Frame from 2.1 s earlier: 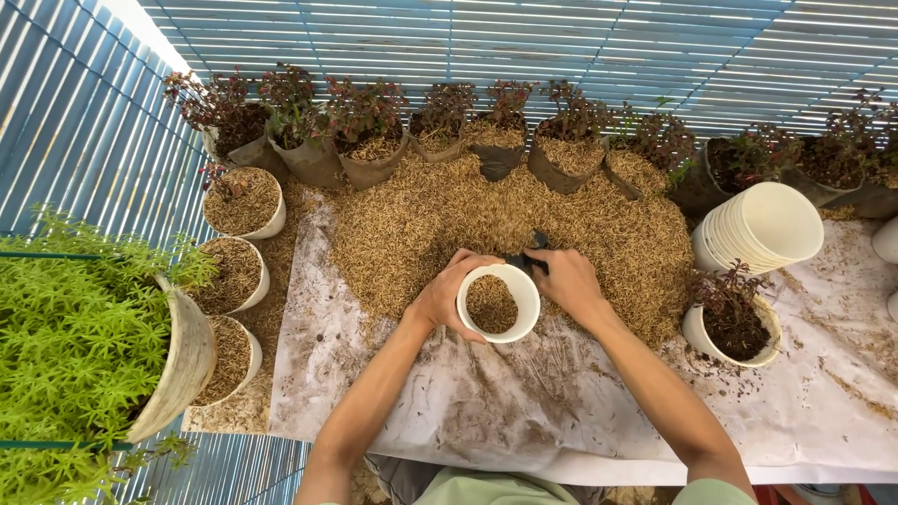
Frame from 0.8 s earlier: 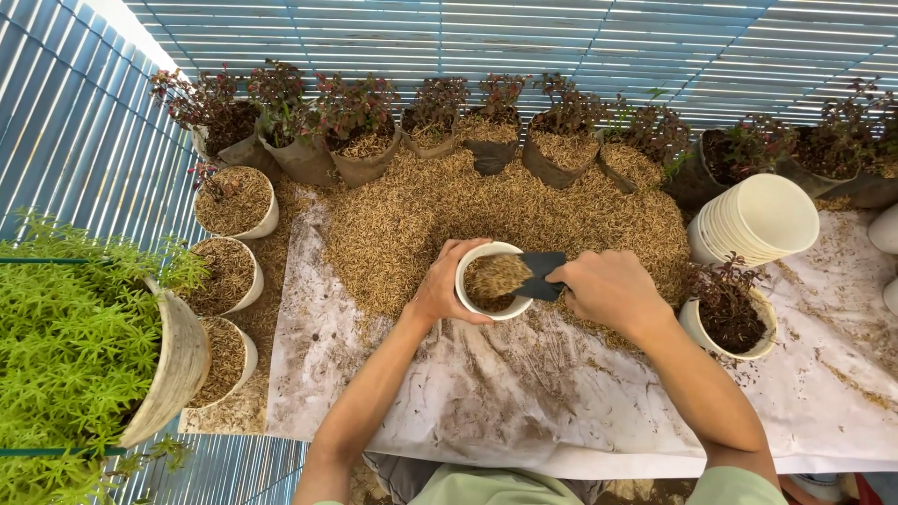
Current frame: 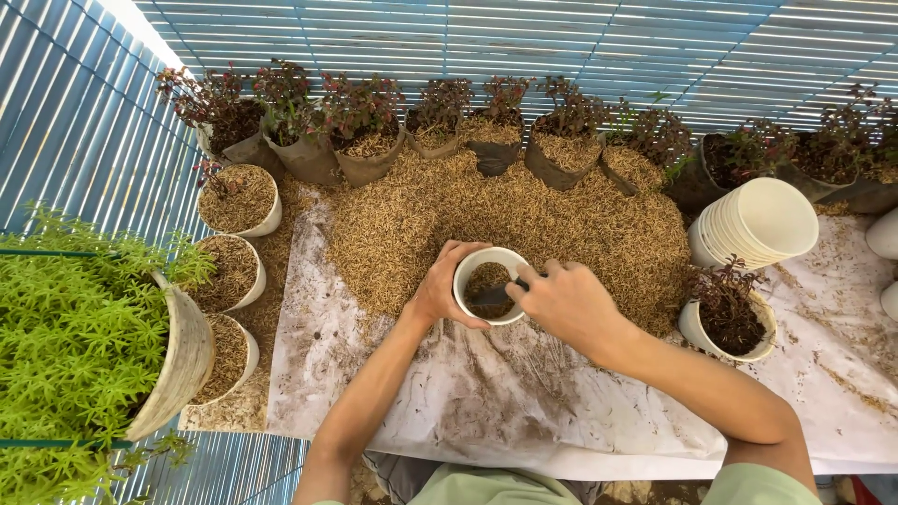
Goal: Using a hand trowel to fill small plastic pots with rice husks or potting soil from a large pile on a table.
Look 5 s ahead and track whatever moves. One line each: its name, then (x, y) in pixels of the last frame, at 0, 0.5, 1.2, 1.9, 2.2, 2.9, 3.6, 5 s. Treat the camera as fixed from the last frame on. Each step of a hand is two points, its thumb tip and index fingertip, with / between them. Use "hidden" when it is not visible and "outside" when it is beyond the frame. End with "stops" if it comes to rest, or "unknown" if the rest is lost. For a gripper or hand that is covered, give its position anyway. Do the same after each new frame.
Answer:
small white plastic pot: (492, 285) (489, 296) (418, 273) (481, 313) (490, 313) (509, 263) stops
black hand trowel: (500, 295) (567, 244) (533, 225) (525, 253) (541, 233) (600, 215) (551, 224) (542, 241)
left hand: (494, 328)/(482, 245) (473, 335)/(484, 253) (415, 319)/(380, 220) (476, 358)/(475, 271) (490, 358)/(485, 266) (513, 303)/(489, 220) (488, 234)/(511, 216) (481, 236)/(504, 225)
right hand: (541, 293)/(527, 297) (598, 264)/(599, 253) (547, 260)/(543, 255) (530, 276)/(544, 267) (546, 263)/(554, 260) (598, 244)/(583, 227) (544, 202)/(549, 185) (572, 218)/(559, 213)

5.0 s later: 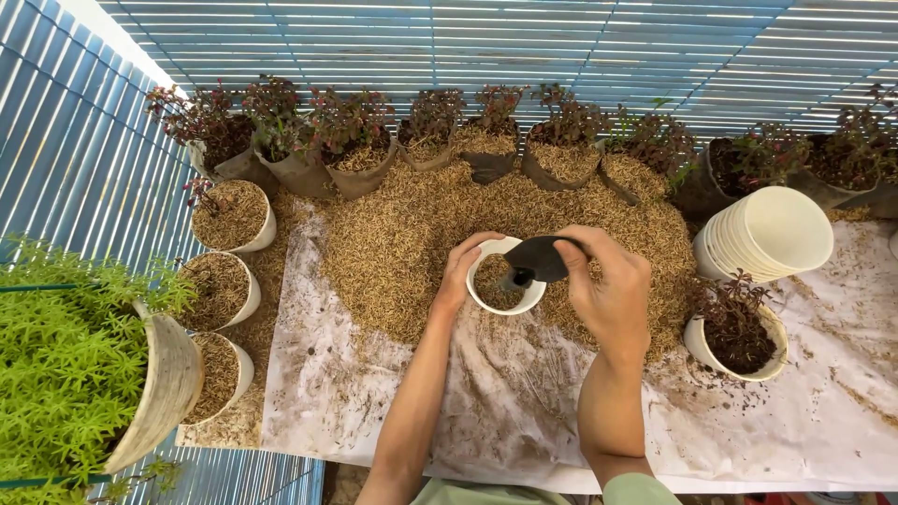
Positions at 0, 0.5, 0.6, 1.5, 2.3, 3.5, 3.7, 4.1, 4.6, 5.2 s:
black hand trowel: (533, 262) (524, 281) (525, 276) (509, 267) (512, 252) (551, 262) (547, 273) (534, 289) (528, 296) (499, 287)
right hand: (565, 238)/(551, 233) (540, 257)/(527, 252) (548, 244)/(536, 247) (538, 241)/(524, 233) (535, 234)/(526, 232) (584, 231)/(578, 238) (573, 250)/(570, 257) (560, 272)/(551, 271) (548, 275)/(539, 277) (518, 269)/(514, 275)

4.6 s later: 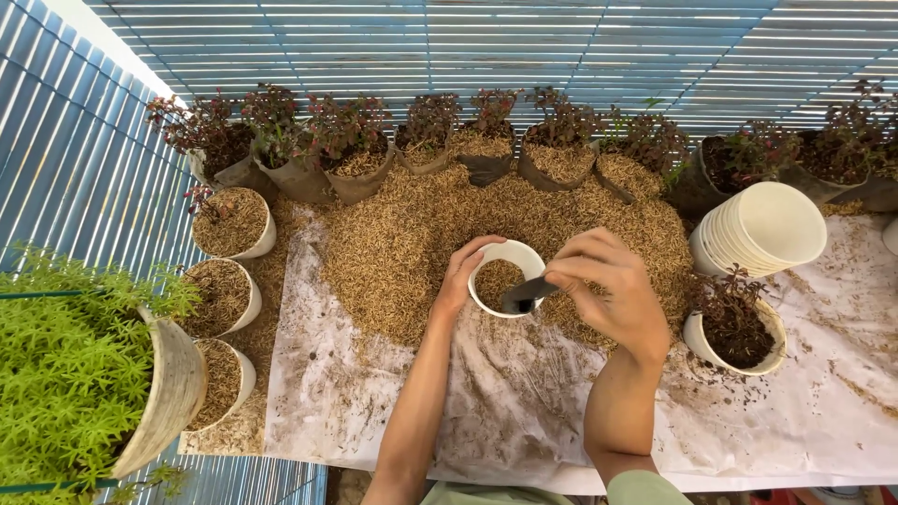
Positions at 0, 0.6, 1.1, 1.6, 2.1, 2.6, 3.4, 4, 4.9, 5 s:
black hand trowel: (528, 293) (500, 286) (505, 262) (524, 246) (533, 248) (541, 257) (532, 266) (528, 260) (519, 263) (507, 270)
right hand: (547, 273)/(538, 275) (518, 267)/(514, 274) (530, 239)/(527, 245) (557, 219)/(551, 224) (557, 223)/(559, 224) (561, 230)/(564, 234) (560, 242)/(552, 246) (555, 243)/(549, 243) (546, 243)/(540, 240) (530, 259)/(524, 255)

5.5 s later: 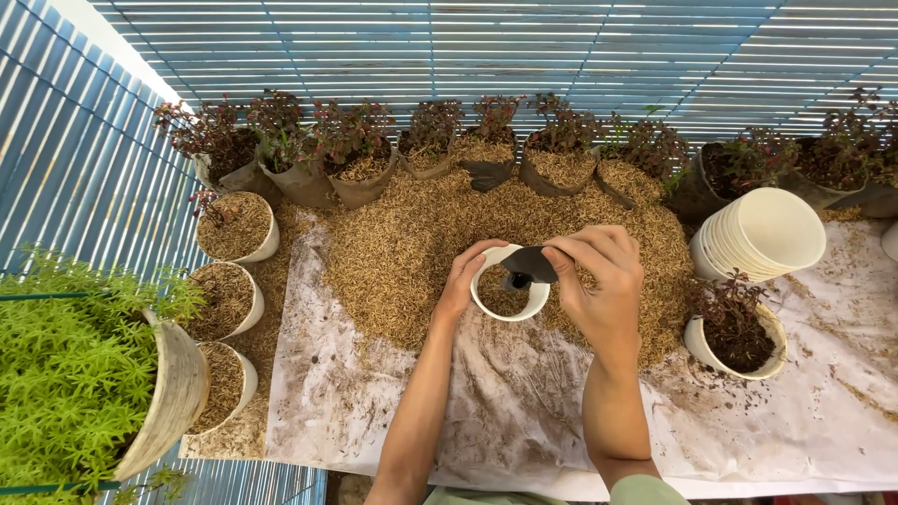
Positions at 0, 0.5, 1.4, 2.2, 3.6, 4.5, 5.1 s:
right hand: (551, 245)/(547, 245) (560, 246)/(555, 251) (542, 242)/(537, 245) (530, 257)/(533, 259) (554, 243)/(552, 246) (550, 242)/(544, 243) (541, 244)/(536, 240)

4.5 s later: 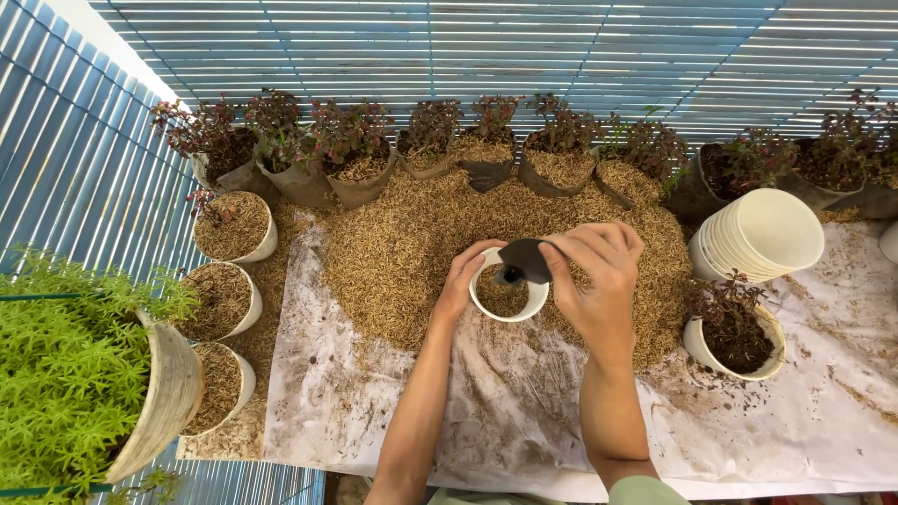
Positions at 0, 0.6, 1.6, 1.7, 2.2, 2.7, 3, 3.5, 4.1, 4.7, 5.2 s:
black hand trowel: (522, 264) (518, 266) (530, 274) (533, 272) (534, 274) (543, 270) (546, 271) (554, 252) (534, 250) (514, 268) (517, 291)
right hand: (548, 243)/(543, 243) (539, 244)/(534, 240) (544, 251)/(544, 255) (552, 246)/(547, 252) (551, 248)/(554, 252) (565, 246)/(561, 249) (573, 249)/(568, 252) (582, 229)/(578, 230) (559, 229)/(555, 228) (541, 252)/(535, 254) (550, 276)/(531, 272)

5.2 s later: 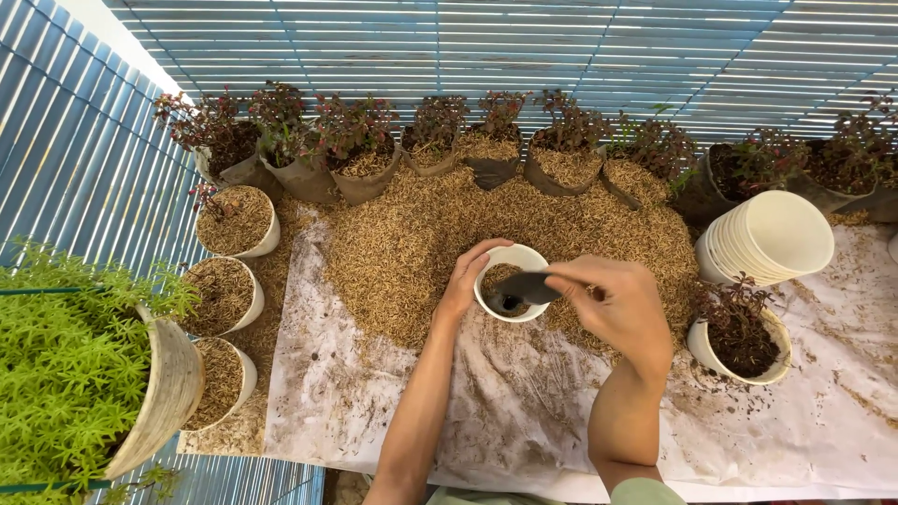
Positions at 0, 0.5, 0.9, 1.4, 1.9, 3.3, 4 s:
black hand trowel: (523, 290) (540, 283) (527, 280) (548, 270) (550, 260) (540, 257) (522, 271)
right hand: (556, 276)/(538, 272) (563, 262)/(551, 262) (545, 261)/(537, 261) (571, 249)/(563, 252) (578, 237)/(567, 239) (564, 235)/(553, 233) (552, 252)/(537, 250)

